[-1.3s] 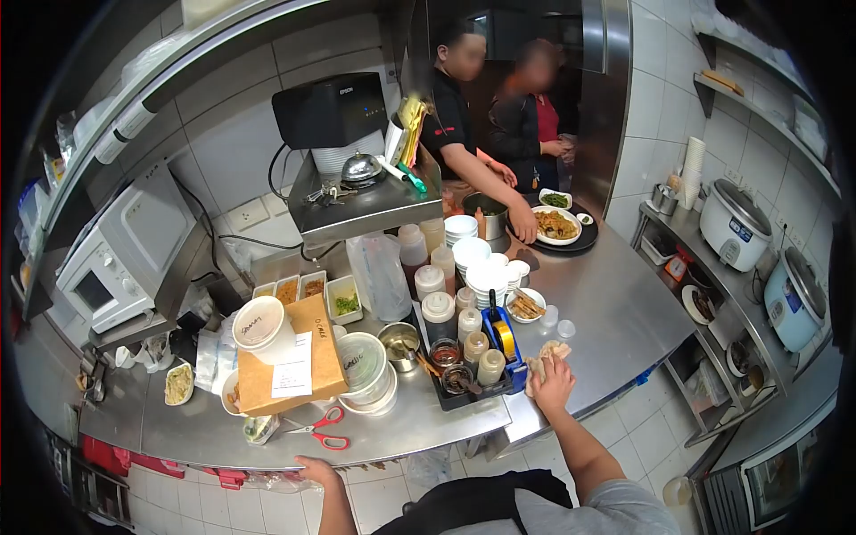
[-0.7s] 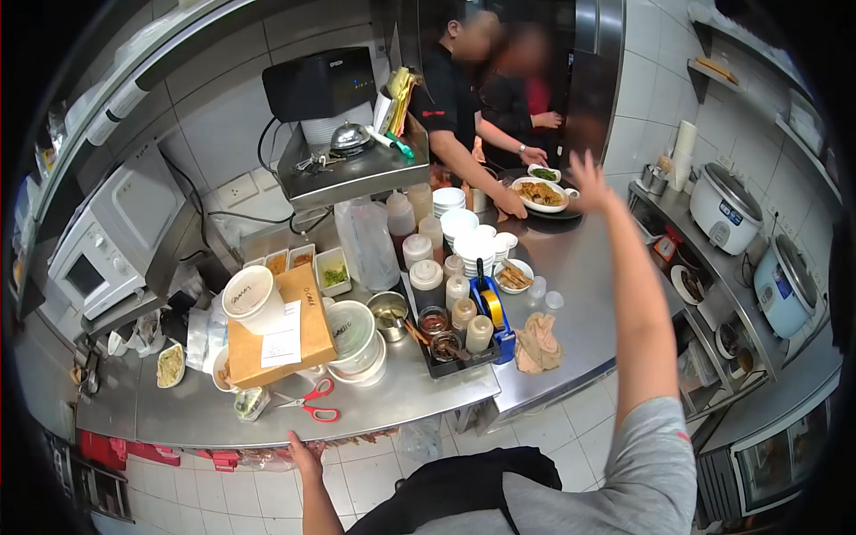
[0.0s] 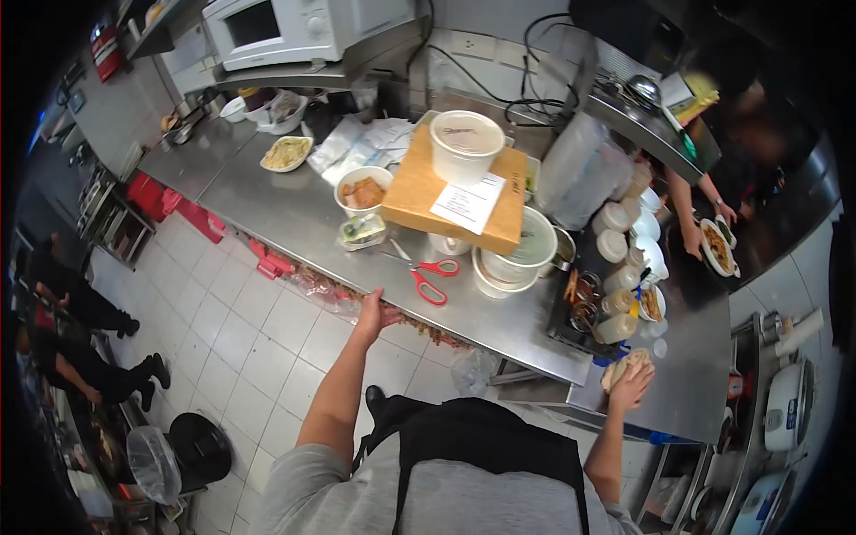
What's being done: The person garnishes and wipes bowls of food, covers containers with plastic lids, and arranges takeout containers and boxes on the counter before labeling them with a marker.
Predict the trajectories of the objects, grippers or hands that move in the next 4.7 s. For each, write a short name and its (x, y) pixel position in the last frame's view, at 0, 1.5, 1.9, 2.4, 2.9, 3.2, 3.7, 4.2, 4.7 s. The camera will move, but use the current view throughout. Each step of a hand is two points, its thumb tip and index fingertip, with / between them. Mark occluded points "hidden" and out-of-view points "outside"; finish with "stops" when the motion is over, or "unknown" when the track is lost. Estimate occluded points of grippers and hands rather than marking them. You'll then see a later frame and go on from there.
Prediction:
red-handled scissors: (421, 273) (421, 273) (421, 273) (421, 273) (421, 273) (421, 273) (584, 490) (570, 488) (661, 502)
small clear condiment container: (362, 231) (464, 301) (541, 225) stops
left hand: (380, 288)/(391, 293) (409, 327)/(424, 271) (423, 324)/(449, 293) (433, 333)/(463, 309) (571, 459)/(597, 449) (678, 453)/(701, 444) (686, 448)/(704, 434) (688, 439)/(707, 415) (677, 471)/(696, 451)
right hand: (626, 363)/(647, 362) (455, 323)/(475, 281) (522, 242)/(560, 227) (550, 525)/(558, 526) outside outside (584, 492)/(582, 496) (579, 487)/(580, 486) (659, 510)/(660, 504)

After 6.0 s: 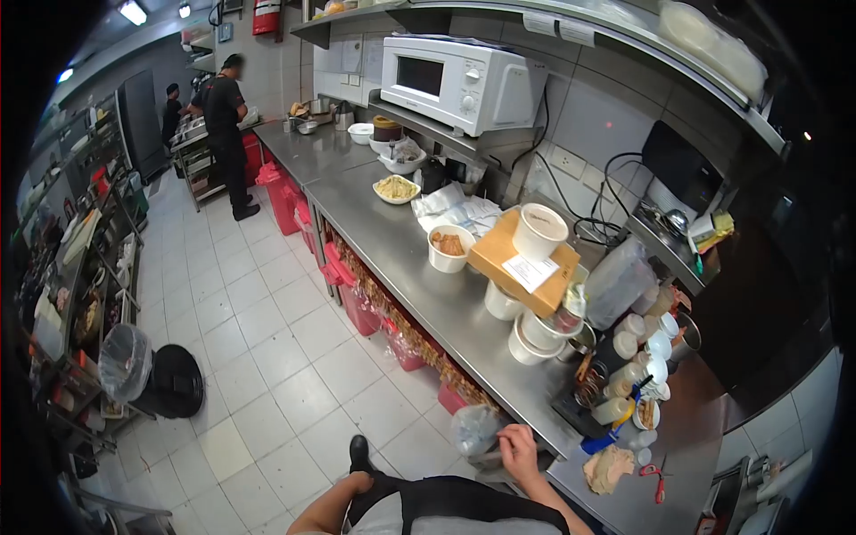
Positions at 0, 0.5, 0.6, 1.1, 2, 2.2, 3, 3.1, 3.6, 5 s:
white paper bowl of roast pork: (449, 247) (449, 247) (451, 246) (410, 240) (392, 226) stops
clear plastic bowl lid: hidden (487, 252) (487, 252) (487, 252) (466, 224) (459, 206) (453, 224) (456, 231) (457, 243) (455, 245)
left hand: (375, 480)/(371, 479) (408, 258)/(408, 256) (424, 247)/(420, 243) (391, 239)/(391, 246) (396, 200)/(402, 191) (434, 193)/(439, 190) (444, 212)/(443, 201) (444, 215)/(441, 205) (445, 221)/(444, 212) (450, 219)/(462, 227)
right hand: (504, 438)/(502, 435) (428, 319)/(428, 314) (443, 303)/(443, 299) (470, 259)/(472, 256) (476, 221)/(477, 223) (466, 208)/(463, 211) (454, 223)/(472, 218) (459, 234)/(476, 231) (460, 248)/(479, 248) (451, 241)/(481, 247)

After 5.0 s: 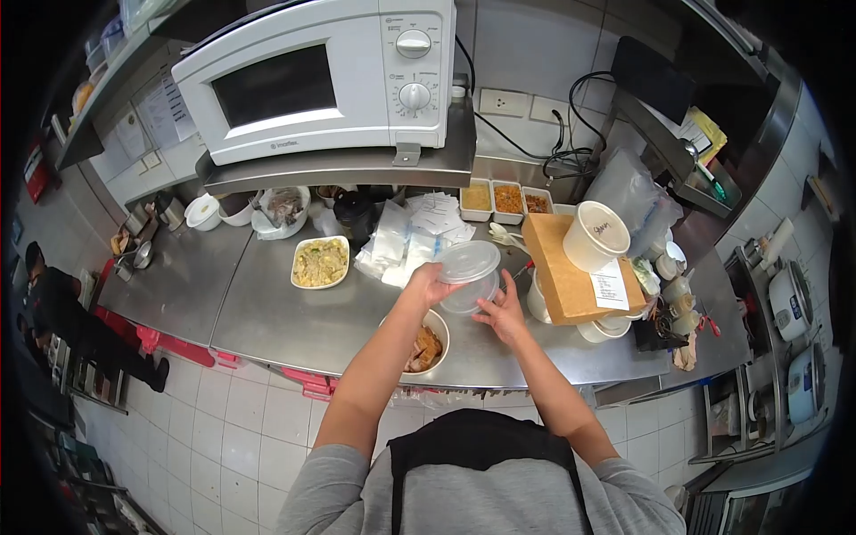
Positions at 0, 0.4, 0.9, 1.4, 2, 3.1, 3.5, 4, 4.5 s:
clear plastic bowl lid: (468, 289) (492, 312) (431, 309) (393, 315) (406, 313) (410, 372) (284, 367) (316, 400) (348, 392)
left hand: (440, 263)/(455, 261) (449, 241)/(441, 257) (415, 297)/(418, 295) (409, 318)/(409, 320) (422, 318)/(422, 321) (385, 348)/(391, 353) (268, 340)/(278, 336) (312, 376)/(318, 382) (341, 358)/(345, 380)
right hand: (481, 298)/(504, 273) (511, 307)/(505, 302) (463, 303)/(477, 275) (410, 323)/(398, 299) (425, 322)/(421, 293) (435, 393)/(432, 390) (502, 258)/(507, 260) (528, 431)/(516, 437) (515, 446)/(507, 445)

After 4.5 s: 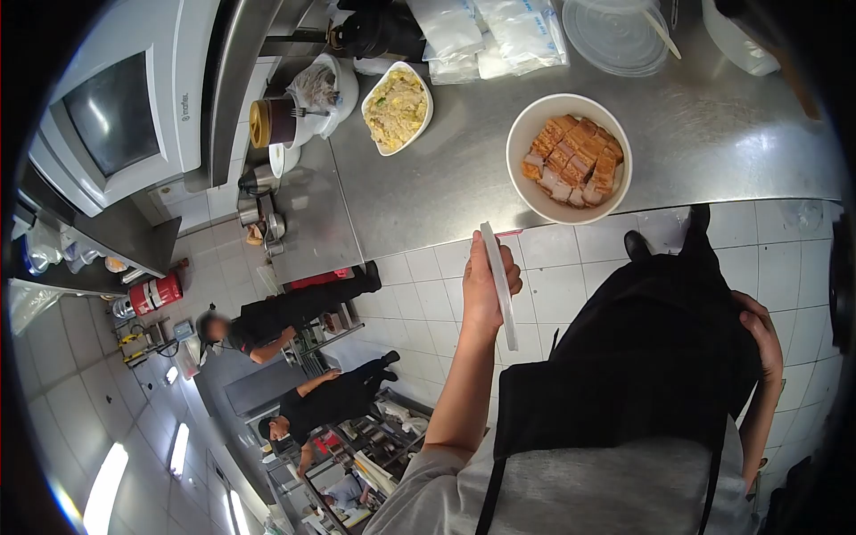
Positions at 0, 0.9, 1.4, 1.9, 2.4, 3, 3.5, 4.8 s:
white paper bowl of roast pork: (568, 158) (568, 158) (568, 158) (568, 158) (568, 158) (572, 161) (579, 153) (629, 85)
clear plastic bowl lid: (499, 286) (502, 281) (518, 280) (510, 264) (593, 155) (570, 157) (577, 152) (647, 78)
left hand: (472, 235)/(493, 264) (494, 243)/(501, 245) (491, 225)/(517, 255) (495, 226)/(503, 229) (453, 179)/(468, 156) (507, 144)/(508, 132) (528, 112)/(533, 113) unknown
right hand: (746, 316)/(735, 297) (755, 340)/(758, 319) (757, 340)/(761, 321) (762, 325)/(761, 307) (631, 129)/(616, 94) (607, 122)/(577, 90) (600, 121)/(566, 83) unknown

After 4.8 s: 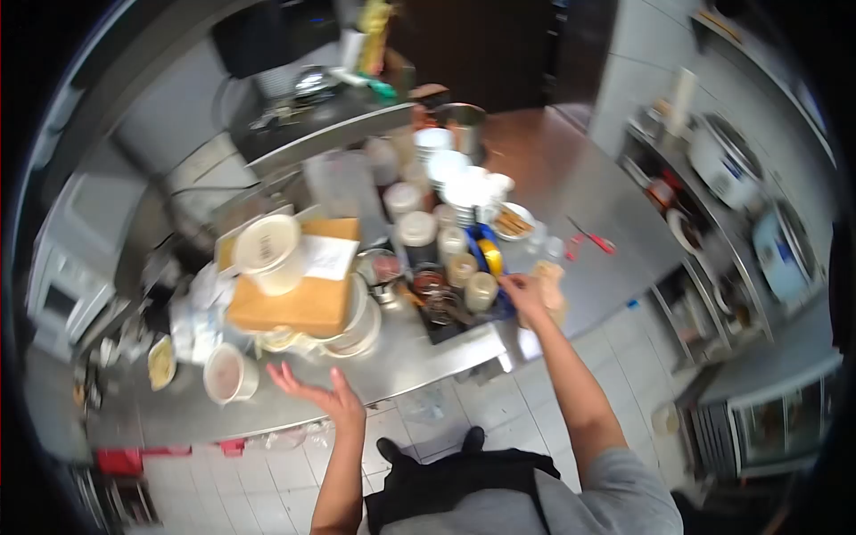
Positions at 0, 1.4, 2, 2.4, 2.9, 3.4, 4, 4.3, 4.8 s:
small clear condiment container: (380, 272) (369, 265) (381, 263) (405, 315) (396, 326) stops
brown takeout box with receipt: (294, 278) (273, 304) stops
labeled white lidded tub: (270, 253) (249, 278) stops
strip of clear tape: hidden hidden hidden hidden hidden hidden (564, 392) (480, 408) (299, 416)
left hand: (328, 372)/(282, 367) (216, 342)/(210, 338) (243, 404)/(235, 395) (321, 407)/(310, 393) (416, 417)/(414, 401) (516, 333)/(528, 332) (515, 304)/(520, 305) (519, 304)/(518, 310) (283, 402)/(275, 395)
right hand: (499, 281)/(503, 282) (368, 258)/(377, 243) (387, 255)/(400, 250) (428, 313)/(410, 322) (473, 357)/(473, 354) (525, 306)/(526, 309) (566, 403)/(570, 405) (563, 403)/(565, 406) (392, 441)/(399, 439)

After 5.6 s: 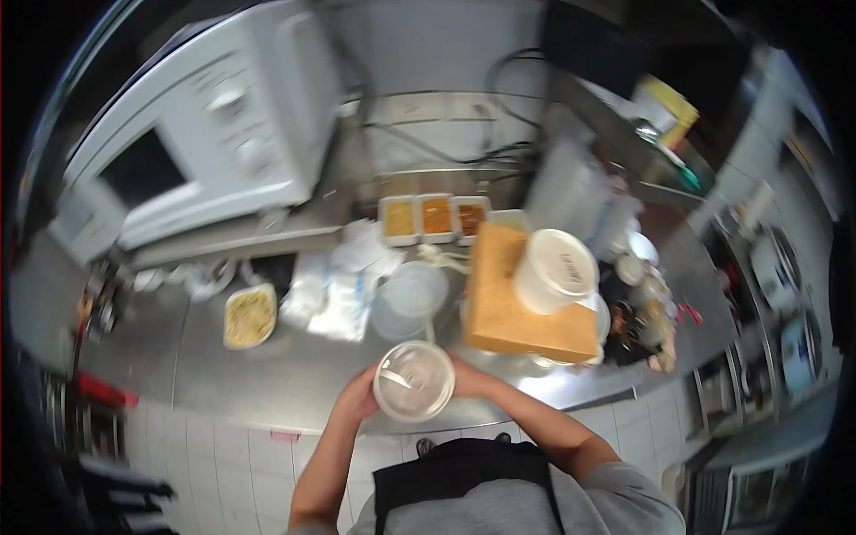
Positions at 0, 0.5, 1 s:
white paper bowl of roast pork: (413, 381) (425, 416) (409, 373)
clear plastic bowl lid: (413, 380) (424, 415) (404, 371)
strip of clear tape: (396, 381) (424, 429) hidden
left hand: (382, 363)/(398, 364) (397, 392)/(400, 393) (403, 373)/(380, 359)
right hand: (430, 401)/(419, 362) (482, 421)/(467, 390) (662, 286)/(663, 278)

